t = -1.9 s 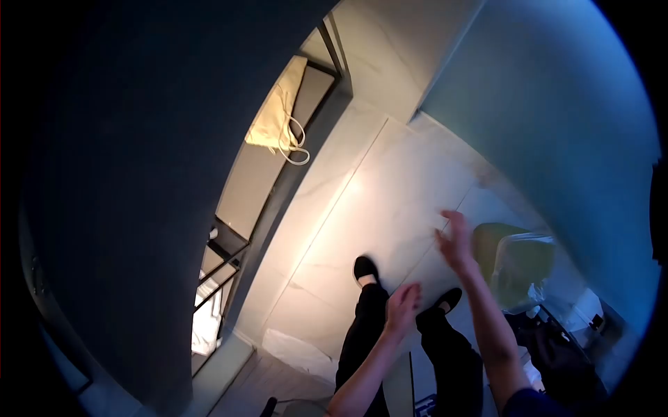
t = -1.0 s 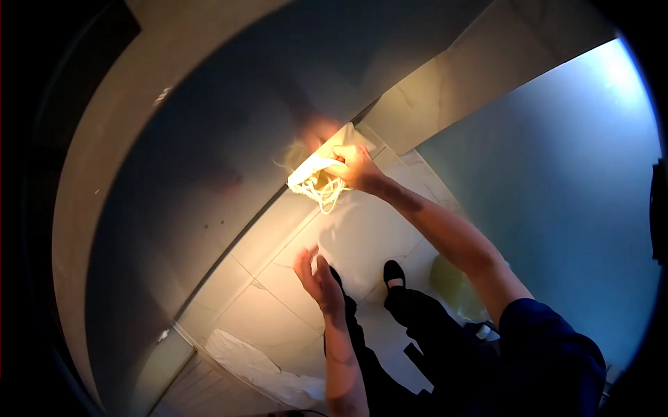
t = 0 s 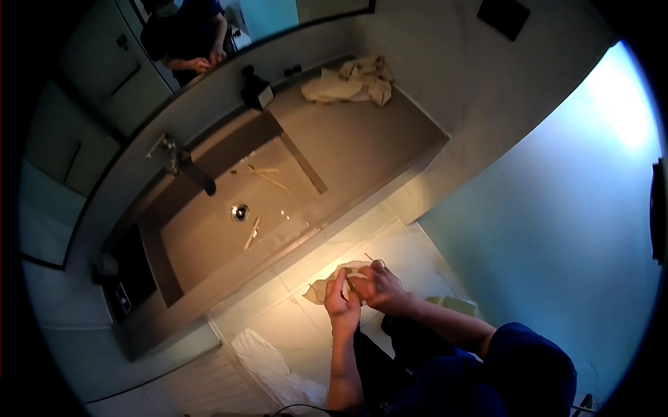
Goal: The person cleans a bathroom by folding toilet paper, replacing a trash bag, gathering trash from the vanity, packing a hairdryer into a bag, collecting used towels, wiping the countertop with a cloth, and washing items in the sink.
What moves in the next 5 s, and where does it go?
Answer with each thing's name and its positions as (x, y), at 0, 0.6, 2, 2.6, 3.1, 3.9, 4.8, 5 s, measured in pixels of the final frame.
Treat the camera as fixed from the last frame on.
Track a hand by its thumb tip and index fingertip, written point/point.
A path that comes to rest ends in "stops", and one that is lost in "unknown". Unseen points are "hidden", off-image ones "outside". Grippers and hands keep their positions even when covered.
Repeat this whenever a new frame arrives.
beige drawstring bag: (336, 284) (392, 291) (406, 239) (322, 87) (329, 54) stops
white hairdryer: hidden hidden (500, 220) (579, 266) (480, 196) (458, 192) (400, 113) (400, 113)
left hand: (352, 291)/(344, 270) (426, 278)/(425, 248) (456, 192)/(452, 194) (355, 20)/(348, 23) (492, 155)/(490, 165) (480, 165)/(482, 156) (435, 151)/(436, 188) (441, 179)/(445, 208)
right hand: (359, 292)/(356, 285) (409, 315)/(402, 295) (510, 235)/(506, 230) (565, 266)/(564, 265) (487, 241)/(499, 219) (499, 240)/(495, 224) (443, 254)/(445, 261) (458, 206)/(459, 213)

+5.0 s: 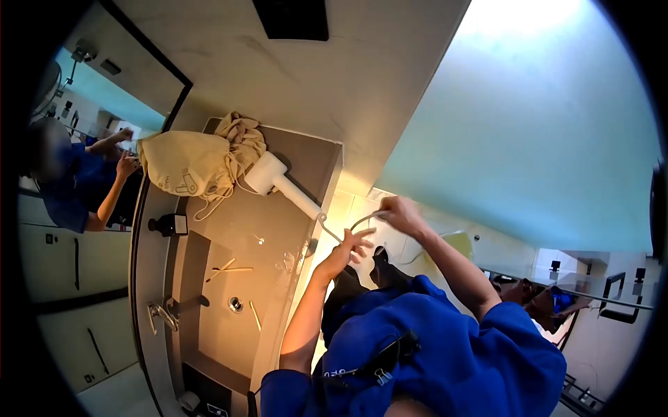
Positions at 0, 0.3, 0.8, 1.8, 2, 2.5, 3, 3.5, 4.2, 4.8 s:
white hairdryer: (274, 178) (274, 178) (274, 178) (274, 178) (274, 178) (274, 178) (274, 178) (274, 178) (299, 185) (303, 183)
left hand: (344, 226)/(367, 232) (334, 221)/(360, 206) (353, 224)/(369, 218) (363, 233)/(371, 238) (370, 240)/(368, 225) (351, 203)/(352, 222) (363, 246)/(360, 215) (372, 214)/(366, 216) (382, 218)/(375, 216) (395, 234)/(385, 231)
right hand: (377, 224)/(382, 225) (386, 229)/(387, 231) (380, 216)/(379, 217) (370, 226)/(371, 224) (378, 226)/(377, 225) (370, 250)/(376, 220) (380, 243)/(376, 236) (382, 227)/(381, 221) (386, 239)/(388, 241) (398, 217)/(409, 218)

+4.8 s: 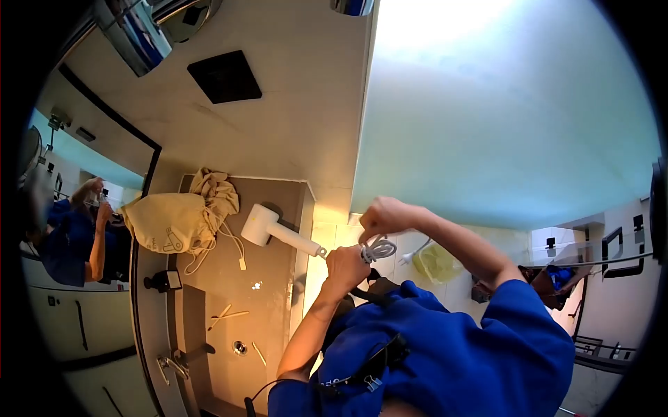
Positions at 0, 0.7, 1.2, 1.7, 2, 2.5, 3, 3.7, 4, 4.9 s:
white hairdryer: (270, 227) (287, 233) (269, 216) (281, 223) (285, 223) (284, 224) (281, 226) (282, 224) (282, 222) (273, 229)
left hand: (368, 257)/(358, 257) (335, 230)/(349, 243) (350, 221)/(343, 210) (361, 225)/(347, 215) (363, 222)/(352, 214) (348, 215)/(347, 218) (347, 226)/(348, 222) (340, 227)/(341, 223) (344, 228)/(342, 217) (355, 239)/(351, 225)
right hand: (363, 242)/(376, 240) (354, 229)/(370, 239) (374, 238)/(362, 233) (356, 230)/(363, 222) (363, 215)/(372, 214) (360, 232)/(352, 213) (357, 234)/(355, 229) (350, 231)/(349, 227) (350, 222)/(353, 223) (359, 233)/(360, 231)

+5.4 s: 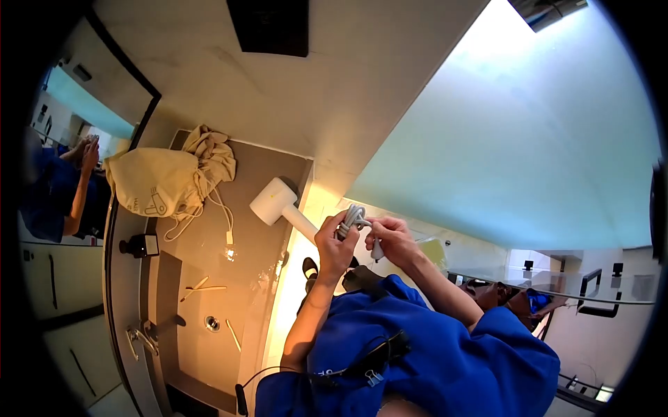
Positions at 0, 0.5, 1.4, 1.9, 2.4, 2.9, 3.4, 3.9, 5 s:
white hairdryer: (283, 206) (285, 207) (285, 207) (286, 209) (283, 207) (282, 207) (285, 210) (291, 214) (327, 233)
left hand: (354, 227)/(351, 214) (357, 233)/(355, 217) (362, 225)/(356, 213) (343, 227)/(348, 219) (355, 231)/(347, 216) (351, 226)/(344, 218) (320, 226)/(319, 213) (289, 224)/(268, 204) (188, 193)/(180, 193)
right hand: (371, 225)/(367, 225) (365, 229)/(371, 230) (369, 227)/(374, 228) (348, 231)/(352, 230) (363, 236)/(365, 236) (351, 222)/(354, 220) (325, 223)/(328, 194) (317, 232)/(304, 201) (347, 277)/(345, 240)

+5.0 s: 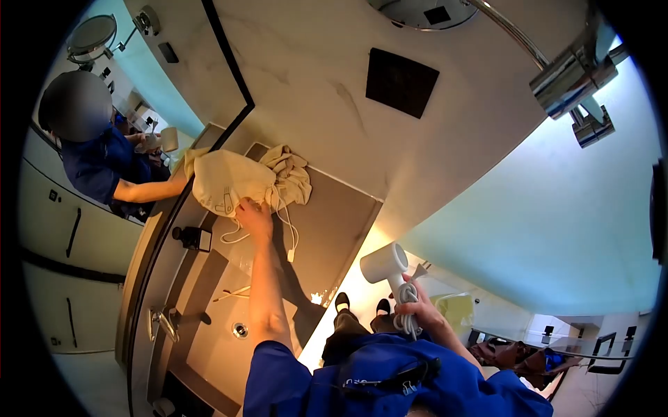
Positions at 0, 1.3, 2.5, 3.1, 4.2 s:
beige drawstring bag: (234, 183) (430, 250) (436, 291) (399, 315) (406, 380)
white hairdryer: (389, 269) (435, 267) (441, 293) (396, 324) hidden
left hand: (261, 204)/(252, 202) (405, 283)/(429, 245) (426, 302)/(437, 290) (370, 317)/(370, 313) (380, 357)/(396, 370)
right hand: (401, 310)/(401, 278) (456, 311)/(459, 266) (442, 296)/(443, 287) (418, 309)/(420, 309) (416, 365)/(396, 362)

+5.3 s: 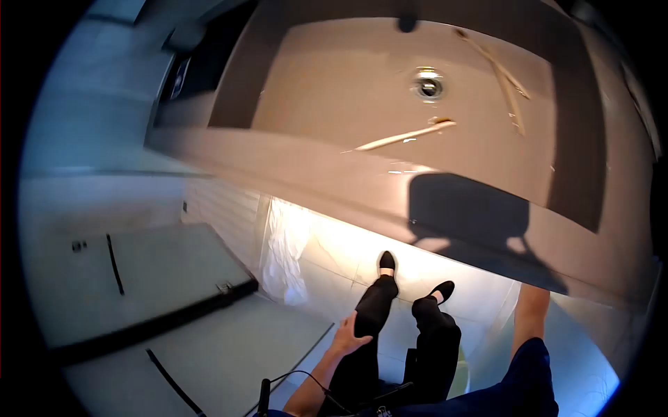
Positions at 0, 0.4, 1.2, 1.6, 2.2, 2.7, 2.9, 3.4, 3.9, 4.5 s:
small white towel: (284, 250) (284, 250) (254, 250) (250, 243) (218, 207) (214, 218) (217, 229) (229, 241) (262, 260) (233, 263)
large white bath towel: hidden (263, 147) (263, 147) (258, 135) (275, 194) (282, 206) (290, 225) (282, 275) (314, 304) (298, 298)
folded white towel: hidden hidden (289, 153) (289, 153) (289, 153) (280, 143) (278, 141) (280, 181) (310, 181) (260, 157)
left hand: (369, 338)/(353, 310) (305, 316)/(301, 312) (276, 272)/(282, 268) (275, 255)/(276, 252) (249, 214)/(259, 209) (253, 239)/(261, 235) (259, 250)/(267, 246) (272, 266)/(279, 264) (294, 273)/(299, 272) (263, 275)/(271, 273)
right hand: (549, 225)/(545, 227) (436, 276)/(438, 272) (287, 284)/(283, 281) (271, 112)/(285, 106) (261, 250)/(263, 248) (296, 161)/(286, 144) (295, 156)/(284, 140) (293, 201)/(291, 199) (314, 172)/(322, 159) (278, 157)/(284, 148)

